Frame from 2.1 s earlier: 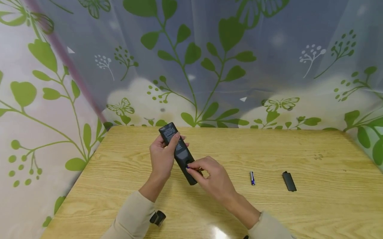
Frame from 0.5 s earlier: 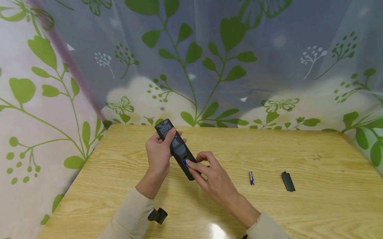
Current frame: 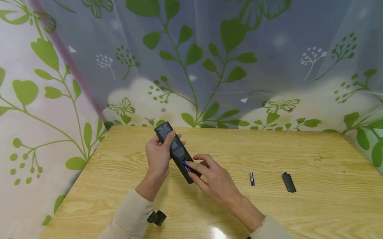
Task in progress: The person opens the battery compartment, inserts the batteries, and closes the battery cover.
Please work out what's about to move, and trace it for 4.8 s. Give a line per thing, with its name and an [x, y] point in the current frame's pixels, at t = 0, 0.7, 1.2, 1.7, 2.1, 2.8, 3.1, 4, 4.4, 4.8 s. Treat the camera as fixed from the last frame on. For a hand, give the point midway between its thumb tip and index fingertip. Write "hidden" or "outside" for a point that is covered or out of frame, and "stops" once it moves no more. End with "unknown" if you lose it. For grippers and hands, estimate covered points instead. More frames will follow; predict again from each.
black remote control: [178, 151] [183, 158] [182, 158] [183, 159] [184, 160] stops
blue and silver battery: [186, 167] [190, 175] [190, 175] [191, 176] [192, 177] stops
blue and silver battery: [252, 179] [252, 179] [252, 179] [252, 179] [253, 181] [252, 176] [252, 177] [232, 175] [215, 179] [209, 184]
left hand: [175, 131] [181, 136] [181, 136] [182, 137] [183, 138] [184, 139] stops
right hand: [188, 167] [205, 166] [241, 156] [253, 162] [247, 172] [248, 173] [246, 172] [229, 173] [211, 179] [206, 183]

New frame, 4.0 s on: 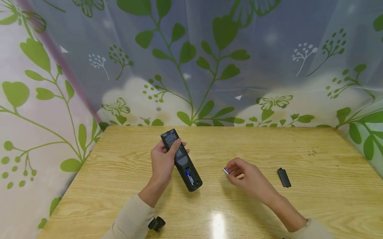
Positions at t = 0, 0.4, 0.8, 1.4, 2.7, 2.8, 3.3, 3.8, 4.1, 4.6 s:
blue and silver battery: [227, 172] [210, 176] [204, 181] [198, 185] [197, 181] [197, 181] [195, 177] [194, 173] [192, 172] [191, 170]
right hand: [224, 170] [207, 176] [202, 181] [198, 186] [200, 180] [199, 178] [199, 178] [197, 175] [195, 176] [194, 172]

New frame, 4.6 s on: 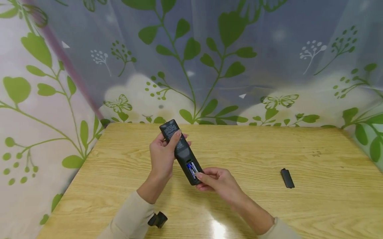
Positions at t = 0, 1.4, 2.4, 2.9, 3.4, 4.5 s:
black remote control: [182, 153] [183, 155] [179, 155] [178, 155] stops
blue and silver battery: [191, 171] [191, 174] [188, 174] [187, 174] [186, 175] [184, 176]
blue and silver battery: [194, 169] [195, 172] [191, 172] [190, 173] stops
left hand: [181, 130] [180, 133] [178, 133] [177, 134] stops
right hand: [197, 172] [205, 172] [233, 166] [245, 163] [262, 159] [275, 167]

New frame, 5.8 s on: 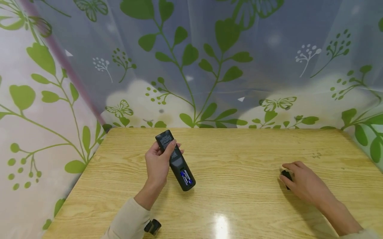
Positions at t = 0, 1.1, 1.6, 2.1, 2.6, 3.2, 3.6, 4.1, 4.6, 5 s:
black battery cover: [287, 177] [287, 177] [287, 178] [288, 178] [285, 177] [274, 175] [256, 171] [236, 171] [216, 172] [201, 173]
right hand: [276, 169] [277, 173] [278, 173] [278, 173] [274, 172] [264, 169] [249, 165] [229, 166] [211, 168] [197, 169]

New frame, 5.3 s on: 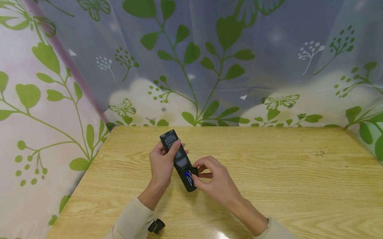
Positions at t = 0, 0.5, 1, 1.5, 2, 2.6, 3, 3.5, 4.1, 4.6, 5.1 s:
black battery cover: [195, 173] [195, 173] [193, 175] [192, 177] [192, 179] [194, 180] stops
right hand: [193, 169] [192, 170] [189, 173] [188, 175] [189, 176] [189, 176] [189, 174] [190, 172] [193, 167] [193, 169] [190, 172]

